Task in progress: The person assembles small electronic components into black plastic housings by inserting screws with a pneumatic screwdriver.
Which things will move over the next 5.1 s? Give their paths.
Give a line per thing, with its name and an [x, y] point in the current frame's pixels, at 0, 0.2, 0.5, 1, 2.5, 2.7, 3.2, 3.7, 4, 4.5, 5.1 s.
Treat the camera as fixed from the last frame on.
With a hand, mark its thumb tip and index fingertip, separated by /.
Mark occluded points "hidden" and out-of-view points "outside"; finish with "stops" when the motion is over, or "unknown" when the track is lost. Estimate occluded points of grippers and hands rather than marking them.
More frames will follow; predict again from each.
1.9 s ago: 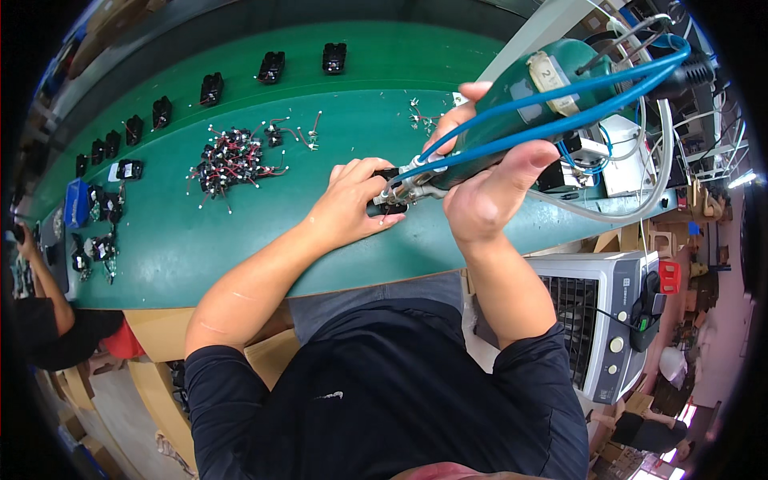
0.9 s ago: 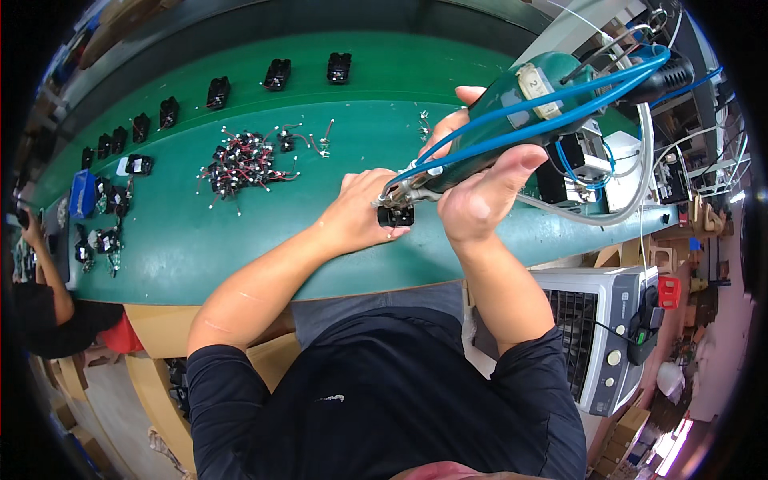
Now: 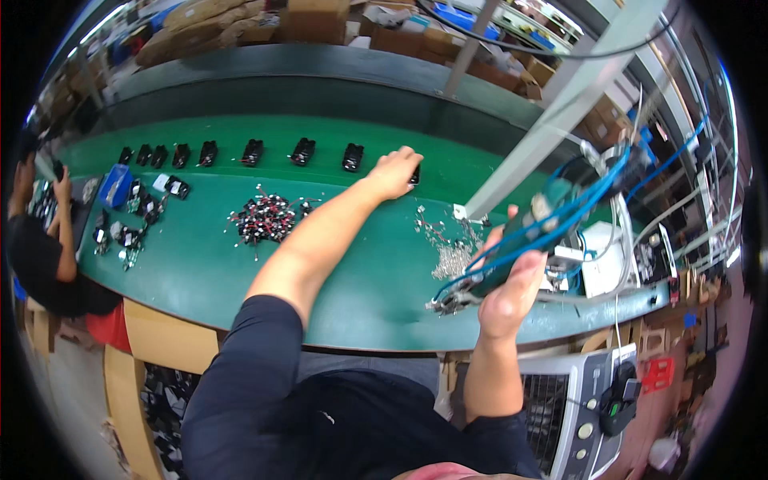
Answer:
green pneumatic screwdriver: [522, 246] [534, 246] [494, 149] [494, 149] [494, 149] [494, 149] [494, 149] [494, 149] [494, 149] [494, 149] [505, 216]
black plastic housing: [413, 173] [413, 169] [383, 166] stops
black plastic housing: hidden hidden hidden hidden [379, 232] [378, 249] [389, 277] stops
small wired circuit board: hidden hidden hidden hidden [388, 297] [388, 297] [389, 280] [388, 282] [387, 284] [389, 276] [385, 282]
left hand: [408, 188]/[420, 158] [408, 181]/[422, 151] [341, 285]/[360, 270] [216, 408]/[186, 395] [376, 228]/[380, 225] [383, 261]/[388, 236] [388, 301]/[409, 257] [387, 300]/[406, 254] [383, 296]/[404, 257] [388, 295]/[398, 249] [391, 298]/[388, 278]
right hand: [538, 260]/[526, 210] [545, 266]/[531, 218] [515, 260]/[560, 214] [320, 202]/[320, 188] [385, 304]/[391, 293] [388, 304]/[392, 297] [392, 294]/[395, 286] [390, 292]/[393, 285] [392, 291]/[395, 284] [468, 233]/[518, 209] [536, 247]/[471, 177]

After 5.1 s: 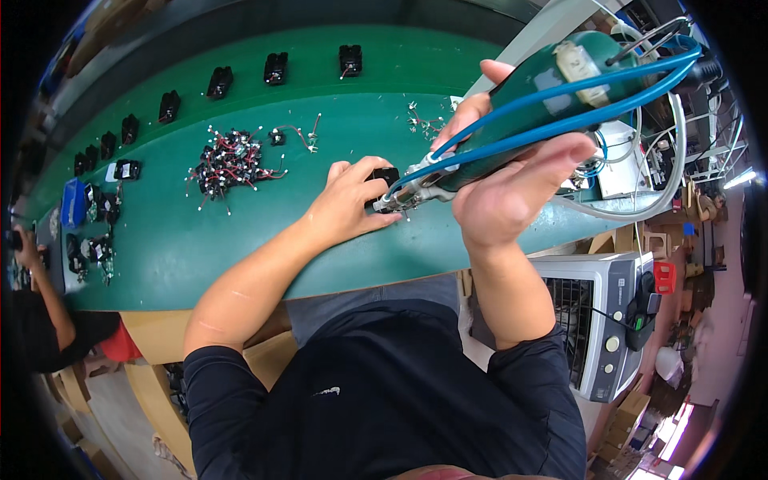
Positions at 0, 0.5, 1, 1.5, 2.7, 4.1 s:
green pneumatic screwdriver: [534, 110] [514, 116] [569, 94] [493, 105] [560, 125] [546, 30]
black plastic housing: [383, 191] [383, 190] [387, 193] [388, 196] [395, 61] [365, 60]
small wired circuit board: [277, 137] [277, 137] [277, 137] [277, 137] [277, 137] [310, 142]
left hand: [393, 219]/[385, 196] [392, 220]/[380, 200] [391, 220]/[392, 167] [389, 225]/[395, 173] [390, 81]/[393, 44] [210, 356]/[203, 360]
right hand: [605, 163]/[485, 61] [572, 168]/[471, 76] [681, 187]/[521, 19] [553, 151]/[439, 75] [547, 143]/[565, 110] [308, 157]/[298, 136]

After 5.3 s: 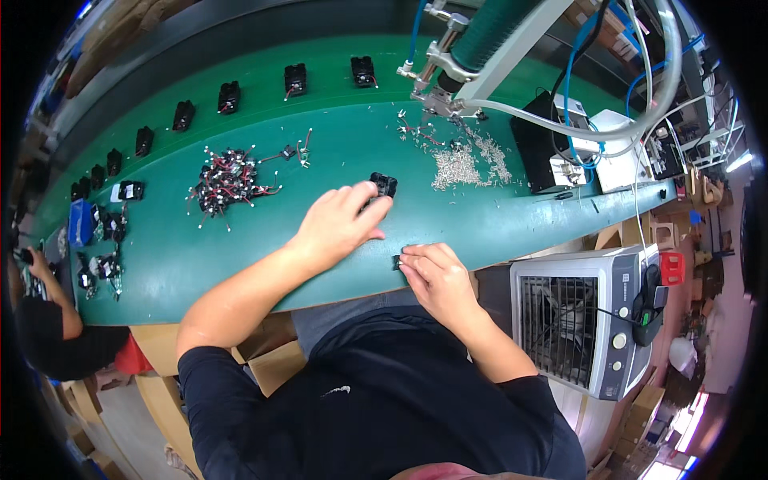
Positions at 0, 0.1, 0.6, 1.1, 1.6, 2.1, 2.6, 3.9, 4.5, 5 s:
green pneumatic screwdriver: [492, 34] [492, 34] [492, 34] [492, 34] [492, 34] [492, 34] [530, 94] [517, 103] [469, 107] [458, 88]
black plastic housing: [379, 192] [383, 196] [382, 206] [378, 205] [375, 206] stops
small wired circuit board: [398, 262] [396, 259] [379, 211] [373, 209] [371, 213] [369, 208] [373, 210] stops
left hand: [373, 237]/[382, 197] [375, 239]/[377, 175] [381, 235]/[393, 172] [384, 232]/[384, 178] [380, 227]/[384, 183] [381, 227]/[377, 173] [384, 231]/[371, 199] [383, 231]/[376, 190] [388, 235]/[377, 177] [383, 232]/[375, 174]
right hand: [406, 269]/[407, 260] [404, 268]/[404, 261] [387, 223]/[388, 216] [385, 219]/[384, 212] [384, 221]/[384, 213] [486, 221]/[532, 192] [597, 120]/[485, 36] [571, 138]/[463, 51] [499, 145]/[419, 72] [509, 124]/[421, 61]

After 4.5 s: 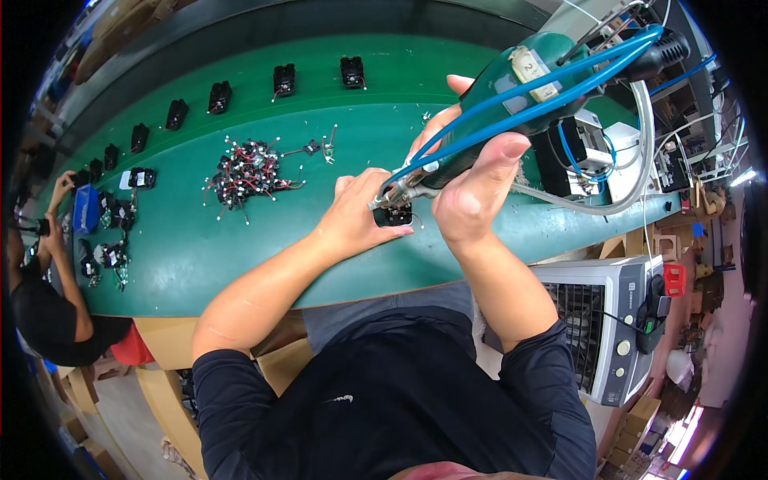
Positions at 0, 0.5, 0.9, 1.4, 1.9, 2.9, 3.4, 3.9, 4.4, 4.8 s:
green pneumatic screwdriver: [498, 114] [494, 95] [596, 76] [596, 109] stops
black plastic housing: [392, 208] [397, 205] [417, 88] [389, 74] stops
black plastic housing: hidden hidden hidden hidden hidden [197, 393] [369, 220] [406, 213] stops
small wired circuit board: [311, 148] [311, 148] [311, 148] [311, 148] [328, 132] [411, 219] [421, 227] [435, 241] [410, 219] [411, 222]
left hand: [406, 236]/[398, 178] [401, 233]/[396, 175] [416, 112]/[412, 72] [419, 223]/[428, 182] [230, 386]/[221, 385] [205, 382]/[188, 385] [377, 240]/[366, 207] [400, 259]/[422, 181] [404, 236]/[418, 190] [407, 240]/[421, 192]
right hand: [538, 155]/[455, 77] [548, 135]/[459, 67] [586, 103]/[585, 71] [598, 150]/[642, 120] [319, 131]/[320, 123] [408, 225]/[406, 209] [420, 233]/[421, 221] [431, 253]/[432, 239] [415, 230]/[415, 220] [417, 231]/[416, 223]

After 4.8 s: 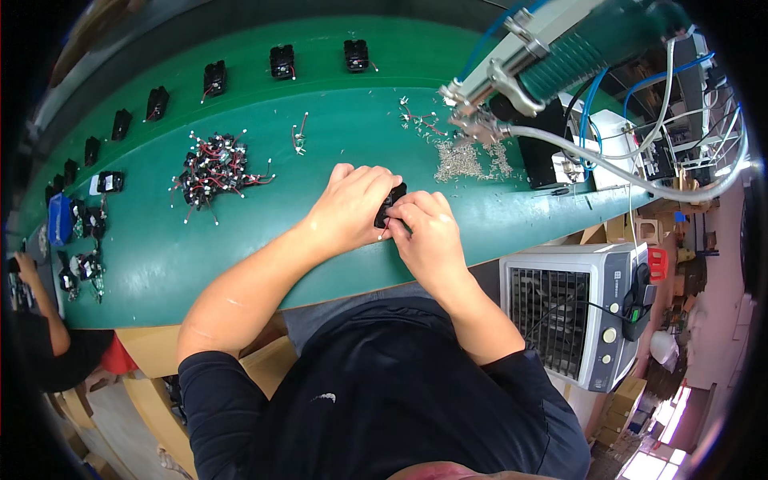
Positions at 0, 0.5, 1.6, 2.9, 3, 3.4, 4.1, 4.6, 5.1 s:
green pneumatic screwdriver: [576, 58] [576, 58] [576, 58] [506, 100] [498, 98] [530, 76] [499, 87] [504, 89] [597, 89]
black plastic housing: [390, 204] [389, 203] [375, 178] [382, 185] [379, 184] [382, 190] stops
small wired circuit board: [389, 214] [385, 211] [374, 187] [383, 194] [380, 194] [383, 198] stops
left hand: [385, 232]/[399, 182] [385, 229]/[399, 181] [388, 208]/[380, 149] [395, 217]/[386, 160] [394, 217]/[384, 159] [393, 220]/[385, 167] [395, 222]/[386, 169] [396, 223]/[387, 168] [396, 221]/[392, 162]
right hand: [396, 223]/[394, 214] [392, 220]/[391, 214] [583, 89]/[628, 71] [568, 150]/[463, 71] [575, 148]/[466, 64] [624, 135]/[488, 34] [579, 134]/[454, 51] [575, 135]/[461, 60] [695, 154]/[545, 6]

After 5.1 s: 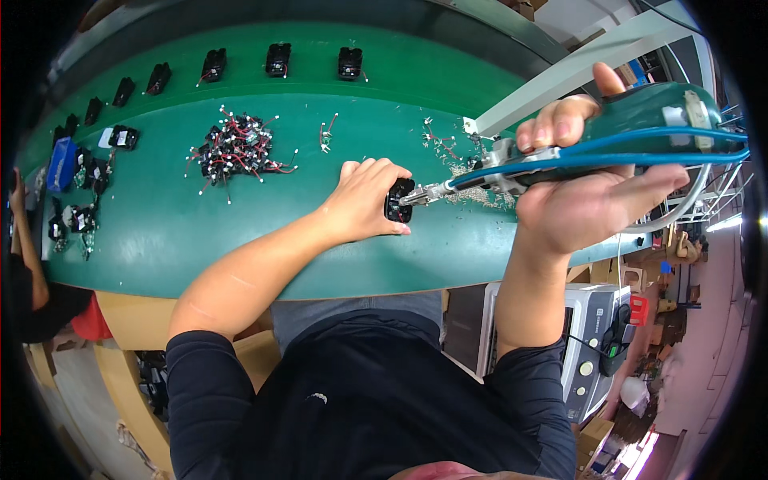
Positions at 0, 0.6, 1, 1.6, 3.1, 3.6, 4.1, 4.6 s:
green pneumatic screwdriver: [606, 138] [537, 139] [552, 136] [588, 135] [628, 137] [619, 137] [624, 135] [641, 151]
left hand: [402, 233]/[408, 176] [404, 236]/[409, 179] [401, 237]/[410, 174] [410, 218]/[413, 199] [446, 192]/[446, 187] [447, 191]/[447, 181] [442, 203]/[436, 185] [453, 193]/[452, 182]
right hand: [683, 198]/[581, 64] [593, 185]/[495, 95] [611, 184]/[509, 90] [657, 195]/[563, 80] [680, 181]/[608, 85] [672, 177]/[594, 83] [668, 182]/[593, 88] [675, 184]/[615, 104]

